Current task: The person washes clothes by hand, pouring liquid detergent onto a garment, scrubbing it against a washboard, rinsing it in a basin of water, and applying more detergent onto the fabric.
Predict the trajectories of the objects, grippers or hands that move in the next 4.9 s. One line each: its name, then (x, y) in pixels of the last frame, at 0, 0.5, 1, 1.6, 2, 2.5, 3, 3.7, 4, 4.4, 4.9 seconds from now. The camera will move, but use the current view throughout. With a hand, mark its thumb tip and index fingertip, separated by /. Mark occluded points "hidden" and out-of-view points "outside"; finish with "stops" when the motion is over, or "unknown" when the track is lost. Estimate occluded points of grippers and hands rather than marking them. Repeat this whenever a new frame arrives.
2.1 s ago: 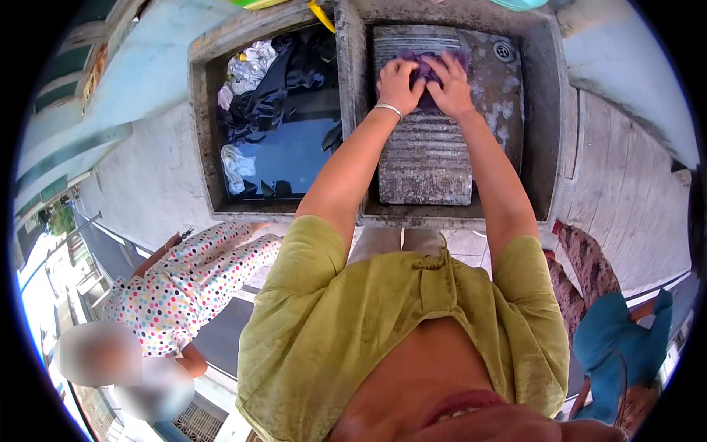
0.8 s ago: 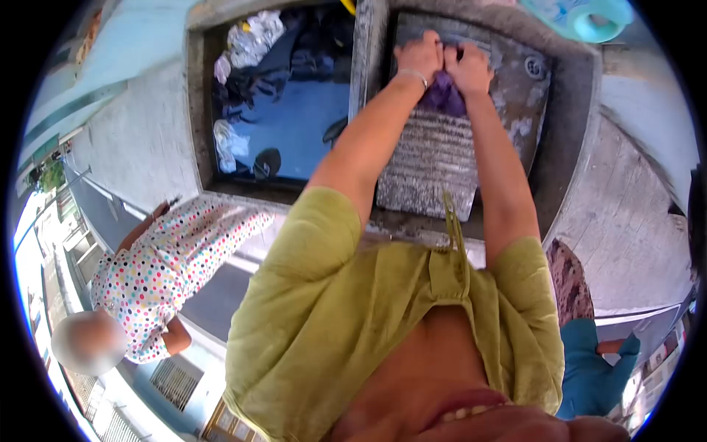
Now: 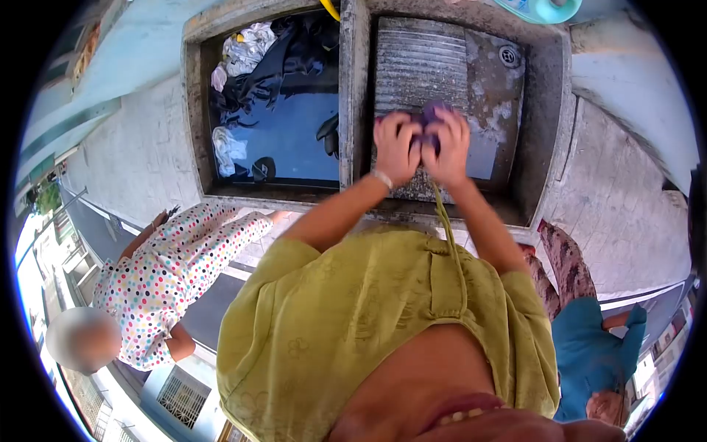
purple garment with red trim: (426, 125) (426, 112) (431, 112) (429, 101) (427, 92) (411, 113) (428, 100) (426, 114) (418, 97) (406, 135) (415, 113)
left hand: (417, 136)/(416, 125) (420, 80)/(413, 69) (426, 86)/(422, 77) (430, 63)/(418, 52) (403, 57)/(399, 57) (401, 77)/(397, 78) (406, 58)/(406, 61) (414, 106)/(403, 91) (415, 86)/(411, 77) (403, 139)/(395, 125) (417, 124)/(409, 105)
right hand: (425, 135)/(430, 124) (434, 81)/(438, 71) (438, 85)/(449, 76) (438, 61)/(452, 60) (442, 70)/(447, 71) (416, 91)/(418, 82) (416, 59)/(426, 54) (420, 93)/(426, 81) (421, 69)/(432, 69) (415, 135)/(419, 123) (420, 117)/(424, 105)

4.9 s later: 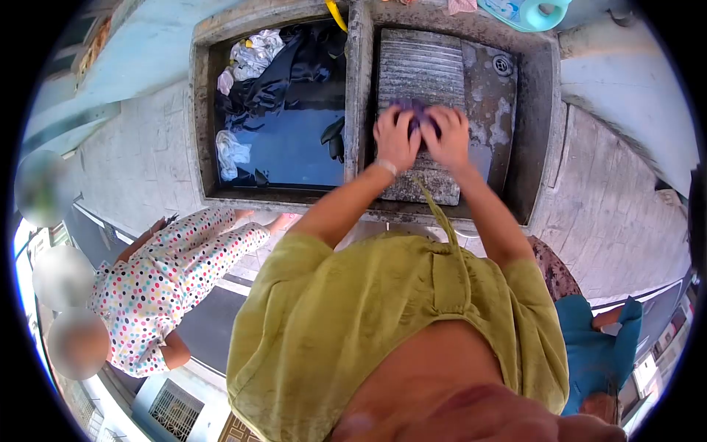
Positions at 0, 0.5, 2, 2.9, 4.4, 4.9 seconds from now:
purple garment with red trim: (418, 117) (423, 115) (255, 137) (293, 119) (294, 117) (217, 137)
left hand: (420, 128)/(412, 110) (419, 109)/(403, 91) (233, 160)/(227, 151) (267, 154)/(260, 128) (248, 137)/(245, 121) (175, 141)/(167, 125)
right hand: (422, 121)/(426, 110) (433, 92)/(440, 85) (295, 90)/(296, 75) (293, 132)/(291, 117) (263, 125)/(269, 107) (260, 110)/(257, 104)

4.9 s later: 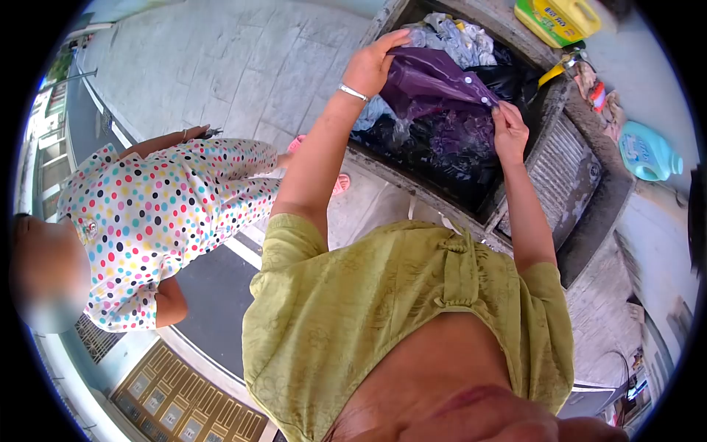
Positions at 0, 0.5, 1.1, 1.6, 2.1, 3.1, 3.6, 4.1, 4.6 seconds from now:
purple garment with red trim: (442, 94) (467, 133) (466, 132) (477, 132) (582, 188) (542, 179) (538, 177) (526, 168) (529, 170)
left hand: (390, 54)/(407, 33) (459, 107)/(468, 95) (408, 149)/(416, 137) (425, 96)/(427, 89) (615, 262)/(628, 252) (550, 195)/(554, 191) (531, 237)/(548, 222) (524, 230)/(538, 224) (522, 243)/(540, 230)
right hand: (492, 107)/(492, 100) (490, 125)/(487, 104) (488, 178)/(489, 159) (529, 154)/(525, 139) (627, 169)/(627, 157) (543, 230)/(553, 219) (573, 188)/(581, 180) (567, 162)/(569, 159) (564, 164)/(570, 155)

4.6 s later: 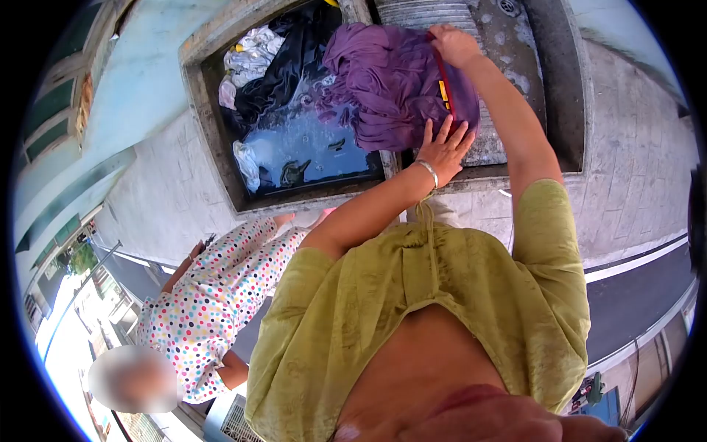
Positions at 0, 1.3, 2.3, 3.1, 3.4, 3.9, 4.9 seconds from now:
right hand: (437, 36)/(433, 21) (446, 55)/(458, 57) (448, 72)/(463, 72) (455, 99)/(464, 95) (452, 45)/(464, 47) (451, 77)/(463, 77) (454, 52)/(462, 33)

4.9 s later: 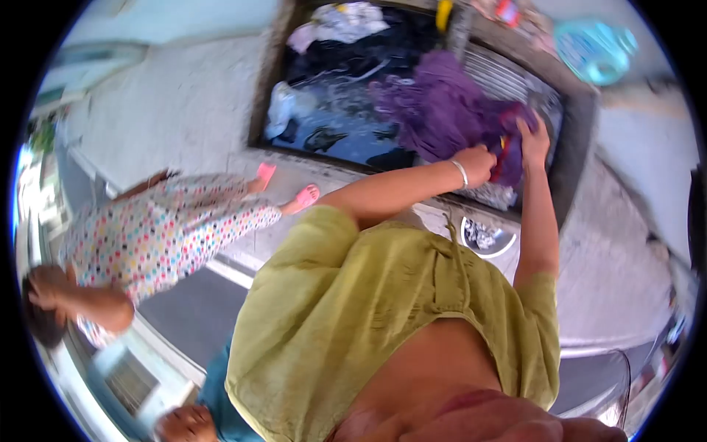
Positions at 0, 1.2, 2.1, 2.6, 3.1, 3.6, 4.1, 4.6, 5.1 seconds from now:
purple garment with red trim: (455, 114) (468, 104) (457, 117) (457, 122) (451, 123) (454, 114) (457, 112) (470, 120) (463, 134)
light blue detergent bottle: hidden (610, 81) (610, 81) (610, 81) (610, 81) (610, 81) (610, 81) (612, 75) (606, 153)
light blue bottle cap: hidden hidden hidden hidden hidden hidden hidden (627, 53) (579, 63)
left hand: (484, 170)/(488, 162) (476, 128)/(474, 118) (461, 134)/(461, 117) (471, 189)/(478, 185) (472, 189)/(477, 187) (487, 173)/(495, 162) (480, 165)/(488, 142) (475, 194)/(477, 172) (497, 171)/(501, 137)
right hand: (519, 116)/(529, 107) (531, 122)/(527, 126) (498, 165)/(497, 169) (502, 175)/(501, 181) (496, 99)/(497, 90) (503, 86)/(509, 73) (559, 113)/(567, 99) (598, 58)/(610, 57) (600, 115)/(603, 97)

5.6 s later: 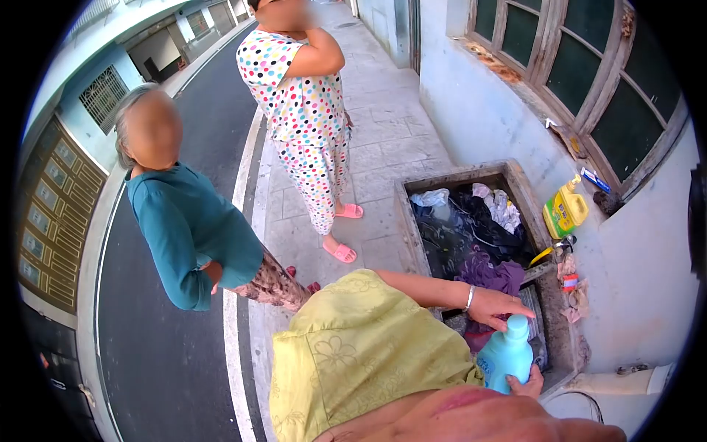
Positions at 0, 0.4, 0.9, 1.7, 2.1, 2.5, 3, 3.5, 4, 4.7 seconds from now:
light blue detergent bottle: (506, 360) (491, 334) (517, 341) (515, 361) (507, 367) (507, 364) (504, 365) (507, 364) (511, 362) (524, 355)
light blue bottle cap: (517, 326) (503, 292) (466, 284) (469, 307) (465, 312) (465, 313) (464, 313) stops
left hand: (503, 328)/(528, 314) (498, 303)/(508, 287) (472, 265)/(469, 275) (475, 296)/(471, 301) (469, 300)/(465, 305) (469, 301)/(465, 306) (467, 302)/(463, 307) stops
right hand: (506, 373)/(519, 365) (497, 356)/(511, 349) (518, 356)/(536, 354) (504, 378)/(518, 379) (498, 380)/(512, 380) (497, 377)/(512, 376) (495, 375)/(509, 375) (498, 375)/(512, 375) (507, 369)/(520, 370) (522, 354)/(535, 354)

